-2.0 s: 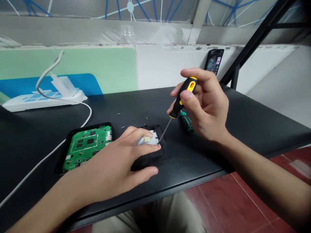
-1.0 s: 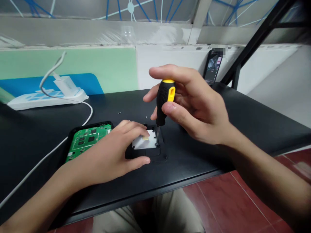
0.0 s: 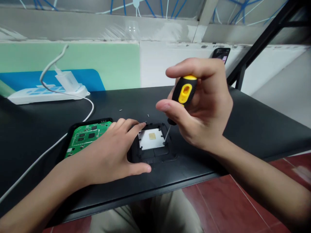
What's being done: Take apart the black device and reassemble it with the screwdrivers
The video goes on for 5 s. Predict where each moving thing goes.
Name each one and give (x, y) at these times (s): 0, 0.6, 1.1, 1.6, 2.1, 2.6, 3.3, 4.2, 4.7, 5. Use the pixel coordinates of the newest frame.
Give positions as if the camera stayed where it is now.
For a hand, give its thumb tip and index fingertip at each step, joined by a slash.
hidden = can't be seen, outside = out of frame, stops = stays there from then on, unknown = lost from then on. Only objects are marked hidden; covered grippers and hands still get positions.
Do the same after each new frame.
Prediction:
right hand: (162, 103)/(167, 77) (193, 85)/(170, 67) unknown

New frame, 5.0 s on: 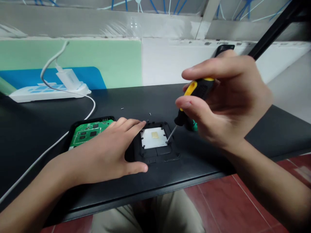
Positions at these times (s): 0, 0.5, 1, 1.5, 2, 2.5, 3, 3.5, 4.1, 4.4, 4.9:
yellow and black screwdriver: (189, 104) (184, 104) (184, 102) (181, 85) (174, 90) (174, 94) (169, 99) (169, 98) stops
left hand: (145, 164)/(146, 124) (144, 164)/(147, 125) (144, 164)/(147, 123) (145, 166)/(146, 128) (146, 167)/(150, 134) (149, 166)/(141, 137) (146, 159)/(139, 138) (146, 159)/(140, 139) (148, 160)/(146, 142) (148, 159)/(145, 143) (145, 160)/(140, 140)
right hand: (176, 102)/(180, 75) (180, 96)/(175, 78) (176, 104)/(170, 77) (176, 85)/(186, 63) (171, 89)/(177, 69) (175, 81)/(178, 71) (166, 87)/(171, 79) (168, 87)/(172, 79) (169, 86)/(173, 78) (169, 86)/(173, 77) (173, 84)/(175, 76)

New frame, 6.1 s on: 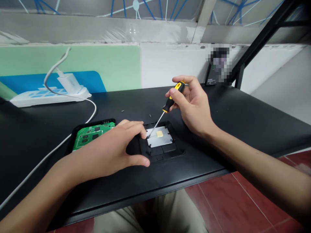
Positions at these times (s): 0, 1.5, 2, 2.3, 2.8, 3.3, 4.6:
yellow and black screwdriver: (171, 101) (174, 99) (173, 100) (173, 100) (172, 100) (156, 95) (155, 97)
left hand: (149, 161)/(143, 142) (151, 162)/(154, 143) (150, 159)/(148, 143) (150, 158)/(150, 143) (149, 153)/(150, 143) (148, 153)/(148, 142) (152, 162)/(150, 127)
right hand: (169, 89)/(173, 82) (175, 87)/(176, 78) (174, 88)/(174, 77) (174, 88)/(175, 77) (175, 89)/(174, 77) (153, 98)/(136, 67) (158, 89)/(141, 66)

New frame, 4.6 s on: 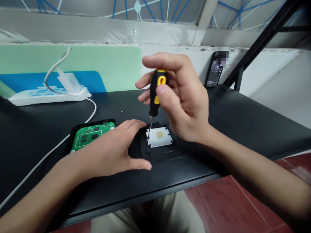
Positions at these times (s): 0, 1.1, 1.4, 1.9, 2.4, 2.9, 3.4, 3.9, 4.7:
right hand: (159, 89)/(143, 66) (160, 86)/(146, 58) (162, 83)/(144, 65) (163, 85)/(142, 58) (168, 82)/(143, 60) (163, 87)/(145, 56) (161, 87)/(141, 69) (155, 90)/(136, 60) (140, 105)/(135, 75)

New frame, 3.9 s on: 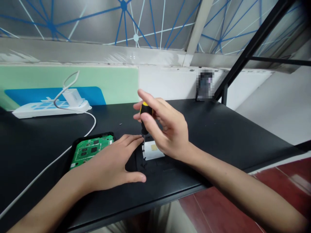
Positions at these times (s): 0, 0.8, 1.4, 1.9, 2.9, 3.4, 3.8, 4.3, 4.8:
yellow and black screwdriver: (145, 121) (141, 108) (138, 106) (138, 107) (148, 125) (144, 124) (143, 123) (142, 121) (146, 121)
black smartphone: (205, 86) (205, 86) (205, 86) (205, 86) (205, 86) (204, 84) (200, 84) (195, 85) (196, 84)
left hand: (144, 176)/(146, 141) (147, 176)/(149, 138) (148, 178)/(148, 139) (148, 177)/(149, 140) (144, 147)/(147, 153) stops
right hand: (148, 116)/(134, 96) (136, 127)/(133, 107) (147, 119)/(135, 91) (135, 124)/(128, 103) unknown

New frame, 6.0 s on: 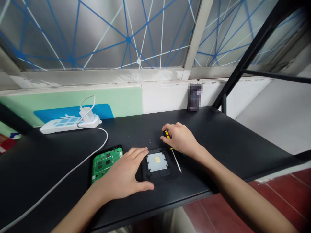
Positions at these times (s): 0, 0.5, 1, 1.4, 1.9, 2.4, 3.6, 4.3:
yellow and black screwdriver: (170, 141) (177, 142) stops
black device cover with metal plate: (158, 165) (169, 162) (170, 163) (168, 163) (172, 162) (177, 167) hidden (169, 162)
green circuit board: (106, 164) (106, 164) (109, 167) (112, 170) (141, 167) (144, 166) stops
black device case shell: (105, 164) (105, 164) (109, 168) (112, 171) (140, 169) (144, 167) (144, 169) (143, 170)
left hand: (151, 186)/(150, 153) (167, 183)/(160, 148) (103, 186)/(101, 150) (104, 187)/(105, 152) (133, 187)/(134, 150) (139, 189)/(138, 149) (137, 189)/(138, 152) (136, 190)/(133, 149)
right hand: (163, 137)/(163, 132) (169, 137)/(170, 132) (160, 138)/(162, 131) (154, 160)/(155, 153) (156, 151)/(160, 151) (154, 161)/(155, 153) (161, 191)/(158, 161) (162, 185)/(153, 156)

